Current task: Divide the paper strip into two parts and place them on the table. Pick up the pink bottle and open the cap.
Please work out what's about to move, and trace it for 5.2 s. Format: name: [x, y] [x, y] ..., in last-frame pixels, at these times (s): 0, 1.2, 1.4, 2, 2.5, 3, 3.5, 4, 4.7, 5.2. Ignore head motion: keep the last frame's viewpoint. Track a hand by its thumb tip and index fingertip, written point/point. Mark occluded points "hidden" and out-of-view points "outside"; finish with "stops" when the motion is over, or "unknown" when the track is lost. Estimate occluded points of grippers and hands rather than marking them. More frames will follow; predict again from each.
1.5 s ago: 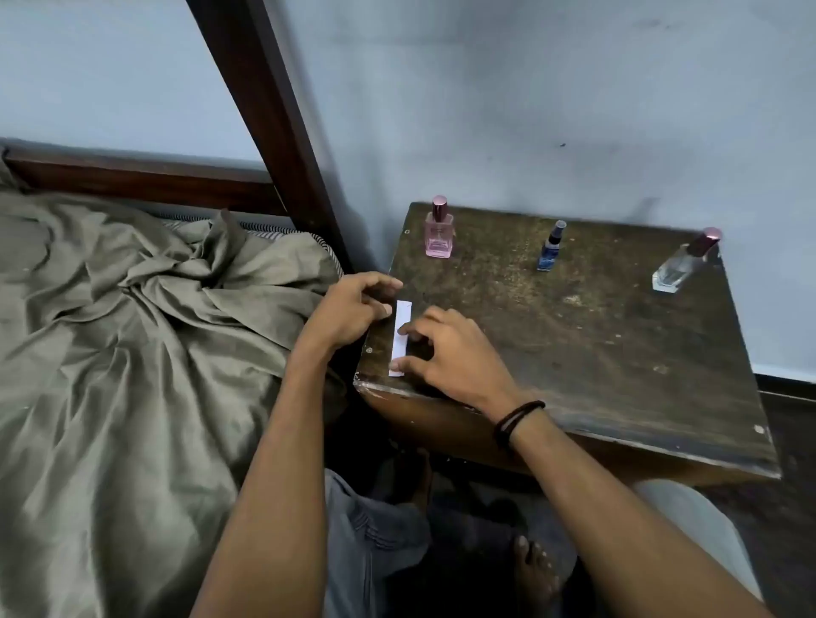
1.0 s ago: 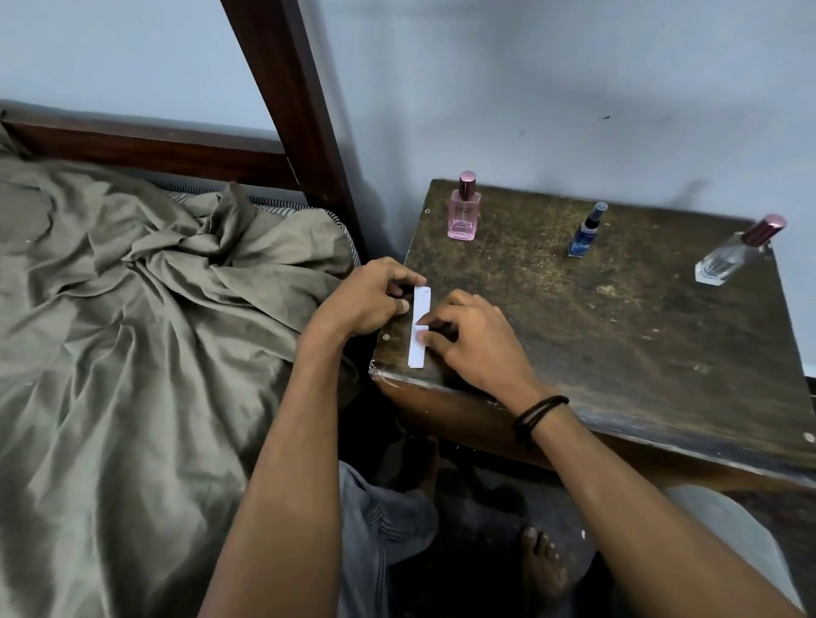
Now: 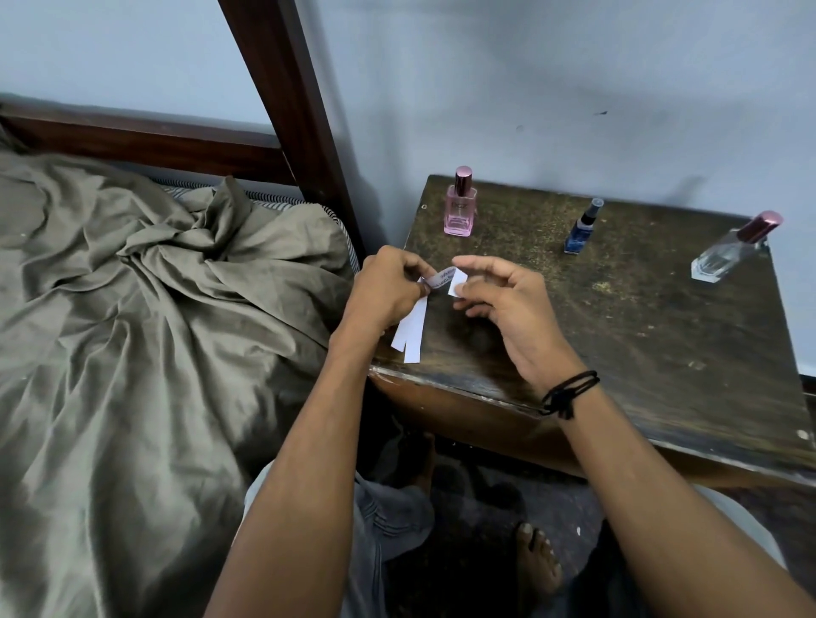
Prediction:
white paper strip: [446, 278] [471, 312] [474, 320] [491, 329] stops
bunch of white paper strips: [412, 329] [420, 327] [420, 326] [451, 340] stops
pink glass perfume bottle: [459, 212] [459, 212] [459, 212] [459, 212] [459, 212] [459, 212] [459, 212] [459, 203] [485, 228] [501, 275]
metallic pink bottle cap: [463, 178] [463, 178] [463, 178] [463, 178] [463, 178] [463, 178] [463, 178] [463, 179] [482, 191] [494, 230]
left hand: [427, 287]/[438, 280] [425, 282]/[423, 277] [421, 273]/[415, 267] [470, 293]/[476, 283] [466, 278]/[467, 274] [465, 280]/[472, 274] [467, 221]/[420, 173] [496, 208]/[468, 172] [501, 208]/[490, 187] [511, 256]/[504, 229]
right hand: [456, 291]/[454, 264] [487, 331]/[473, 317] [487, 340]/[477, 330] [499, 333]/[493, 337] [510, 319]/[510, 319] [494, 336]/[495, 333] [510, 306]/[508, 305] [515, 307]/[511, 304] [523, 277]/[524, 267] [514, 261]/[509, 262]

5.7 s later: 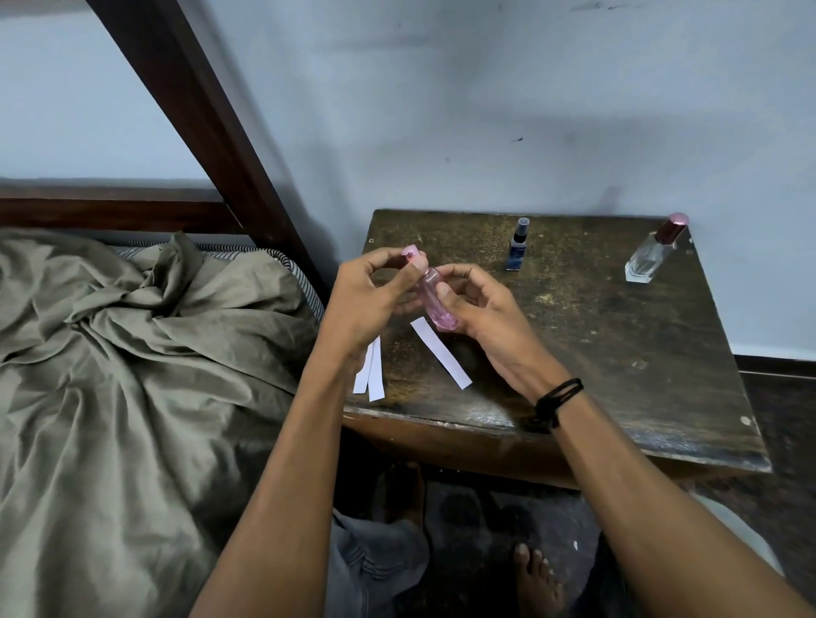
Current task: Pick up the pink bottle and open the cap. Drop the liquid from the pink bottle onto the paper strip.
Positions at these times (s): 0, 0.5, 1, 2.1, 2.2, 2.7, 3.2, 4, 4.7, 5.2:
pink glass perfume bottle: [439, 301] [441, 303] [442, 303] [473, 296] [473, 296] [478, 297] [478, 297] [477, 302] stops
metallic pink bottle cap: [416, 259] [410, 262] [409, 263] [407, 286] stops
left hand: [423, 263]/[423, 261] [416, 265]/[418, 266] [415, 268]/[418, 268] [415, 292]/[410, 276] [416, 293]/[410, 275] [409, 300]/[406, 285] [400, 278]/[400, 275] [430, 333]/[411, 322] [427, 333]/[409, 319] [422, 326]/[410, 317]
right hand: [436, 290]/[431, 278] [439, 286]/[432, 276] [438, 287]/[431, 277] [466, 274]/[456, 263] [470, 274]/[458, 262] [478, 279]/[461, 269] [476, 278]/[463, 270] [473, 274]/[457, 256] [466, 275]/[449, 253] [465, 277]/[448, 246]

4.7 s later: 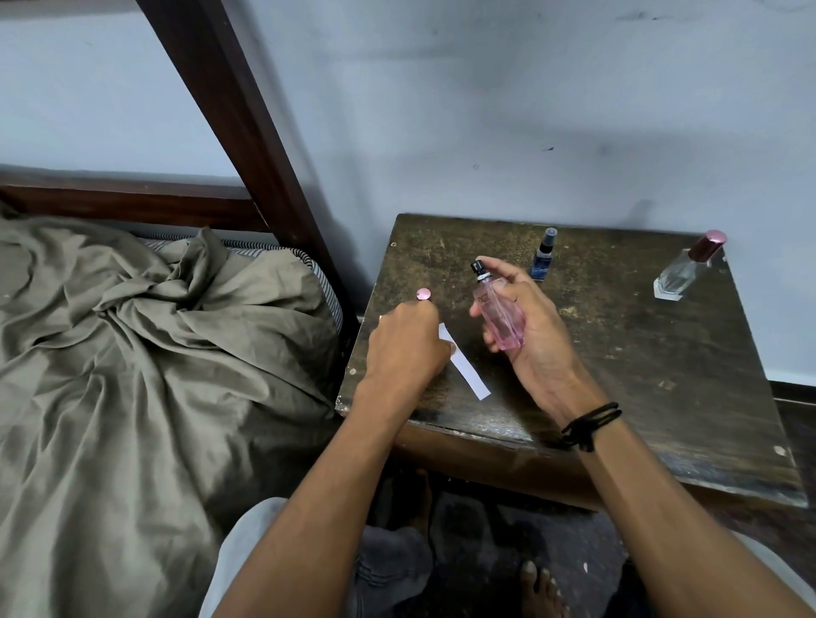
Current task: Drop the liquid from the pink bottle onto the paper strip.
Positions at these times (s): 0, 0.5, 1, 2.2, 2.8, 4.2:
white paper strip: [463, 363] [466, 367] [473, 366] stops
pink glass perfume bottle: [498, 315] [497, 315] [502, 315] [529, 331] [512, 339] [504, 344]
left hand: [446, 340]/[429, 325] [442, 333]/[430, 323] [448, 324]/[450, 323] [458, 328]/[463, 317] [449, 327]/[450, 324] [452, 327]/[454, 329]
right hand: [492, 284]/[475, 261] [490, 286]/[474, 253] [492, 288]/[477, 253] [517, 301]/[491, 283] [495, 322]/[480, 296] [488, 346]/[472, 316]

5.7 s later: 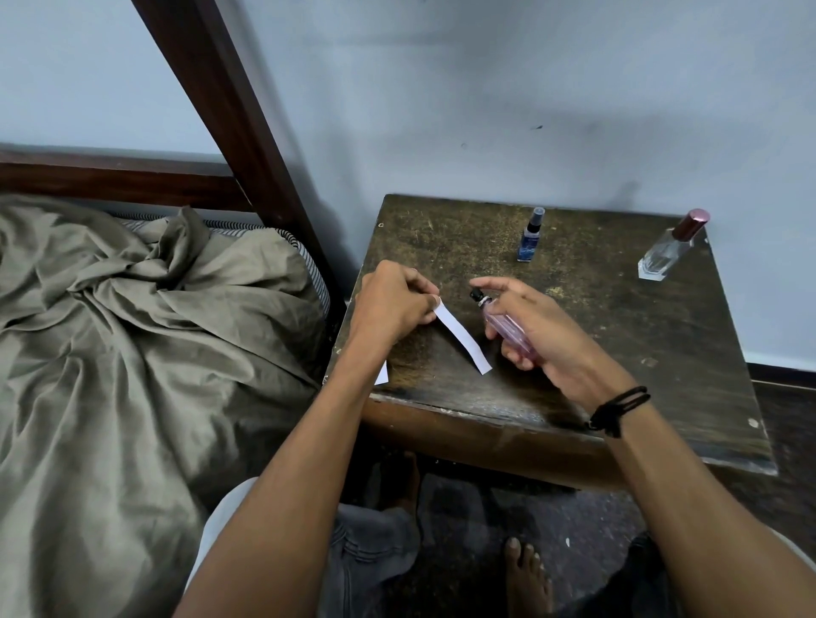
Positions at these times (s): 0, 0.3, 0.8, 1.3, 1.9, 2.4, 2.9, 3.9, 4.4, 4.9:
white paper strip: [464, 335] [463, 334] [460, 332] [456, 327] [455, 323] [443, 321] [443, 322] [441, 324] [454, 330] [453, 334]
pink glass perfume bottle: [510, 330] [498, 322] [488, 327] [484, 333] [485, 330] [482, 339] [478, 346] [483, 352] [480, 334] [477, 339]
left hand: [432, 303]/[437, 302] [433, 302]/[438, 299] [432, 299]/[436, 298] [431, 298]/[435, 295] [432, 294]/[434, 294] [422, 290]/[425, 290] [424, 294]/[427, 292] [421, 289]/[422, 288] [433, 297]/[434, 295] [439, 301]/[438, 296]
right hand: [486, 305]/[468, 283] [472, 317]/[461, 286] [467, 332]/[456, 300] [465, 339]/[454, 311] [463, 338]/[458, 310] [461, 349]/[453, 318] [456, 356]/[450, 327] [463, 367]/[454, 339] [464, 342]/[451, 307] [458, 346]/[450, 316]

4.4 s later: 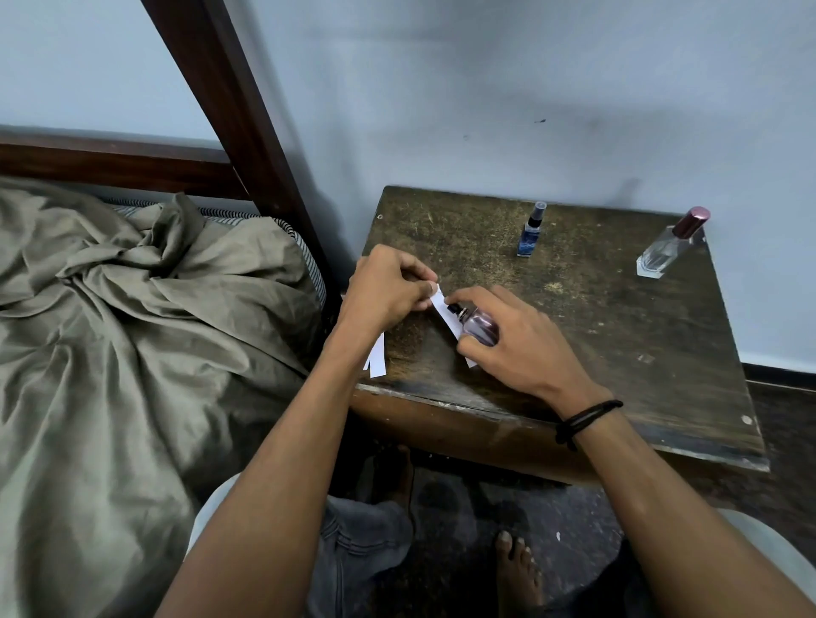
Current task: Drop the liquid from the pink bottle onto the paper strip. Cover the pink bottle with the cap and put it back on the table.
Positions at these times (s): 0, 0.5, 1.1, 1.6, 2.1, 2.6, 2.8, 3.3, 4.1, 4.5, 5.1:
white paper strip: [453, 324] [452, 327] [446, 310] [447, 296] [450, 297] [446, 298] [455, 304] [458, 310] stops
pink glass perfume bottle: [479, 327] [476, 333] [512, 298] [511, 300] [512, 299] [511, 300] [509, 301] [510, 301] [501, 302] [498, 305] [494, 307]
metallic pink bottle cap: hidden hidden hidden hidden hidden hidden hidden hidden [410, 270] [433, 265] [458, 283]
left hand: [432, 290]/[434, 287] [438, 294]/[437, 289] [430, 267]/[434, 265] [430, 252]/[435, 246] [431, 257]/[436, 251] [427, 264]/[432, 258] [437, 270]/[442, 261] [440, 274]/[445, 268] [415, 277]/[414, 256] [429, 267]/[426, 255] [450, 287]/[450, 272]
right hand: [463, 336]/[451, 300] [457, 339]/[449, 309] [491, 305]/[482, 272] [490, 307]/[481, 271] [491, 309]/[482, 270] [490, 308]/[485, 271] [489, 312]/[483, 270] [487, 311]/[483, 270] [478, 312]/[489, 283] [475, 316]/[488, 286] [469, 318]/[483, 285]

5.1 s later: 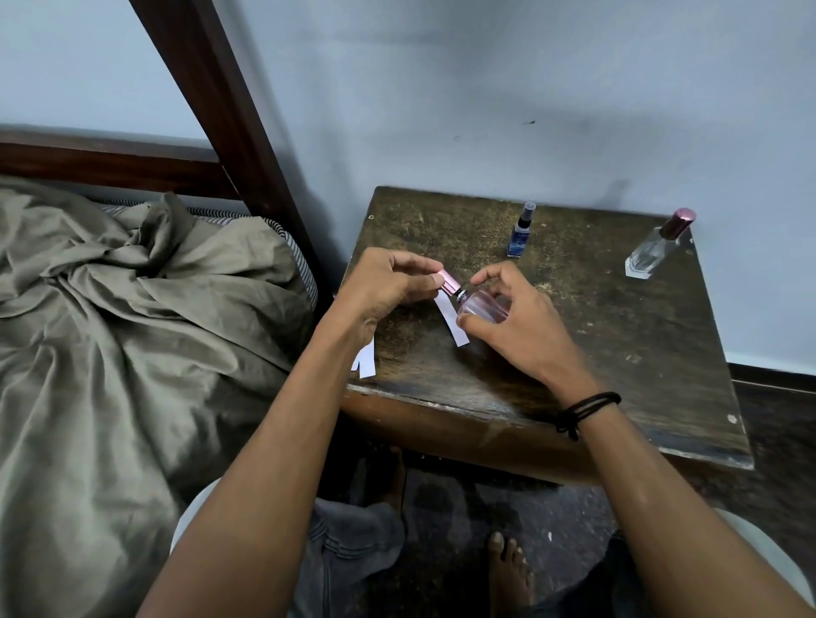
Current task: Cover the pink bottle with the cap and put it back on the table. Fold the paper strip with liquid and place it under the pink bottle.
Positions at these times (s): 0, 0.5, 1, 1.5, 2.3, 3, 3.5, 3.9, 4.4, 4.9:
white paper strip: [449, 313] [449, 313] [449, 313] [449, 313] [449, 313] [448, 309] [441, 311] [422, 306] [419, 305] [409, 274]
pink glass perfume bottle: [483, 307] [484, 308] [484, 307] [485, 306] [505, 288] [513, 284] stops
metallic pink bottle cap: [447, 283] [451, 286] [452, 288] [455, 289] [495, 248] [526, 252] stops
left hand: [440, 287]/[440, 273] [442, 290]/[441, 277] [443, 293]/[442, 280] [446, 296]/[447, 283] [438, 271]/[433, 258] [450, 309]/[435, 271] [437, 312]/[434, 272] [408, 298]/[411, 271] [415, 303]/[412, 283] [406, 293]/[408, 275]
right hand: [458, 319]/[473, 285] [458, 319]/[473, 285] [457, 320]/[474, 286] [456, 316]/[474, 285] [485, 289]/[510, 256] [499, 299]/[523, 250] [509, 318]/[522, 315] [441, 312]/[431, 304] [433, 278]/[428, 272] [433, 258]/[418, 246]

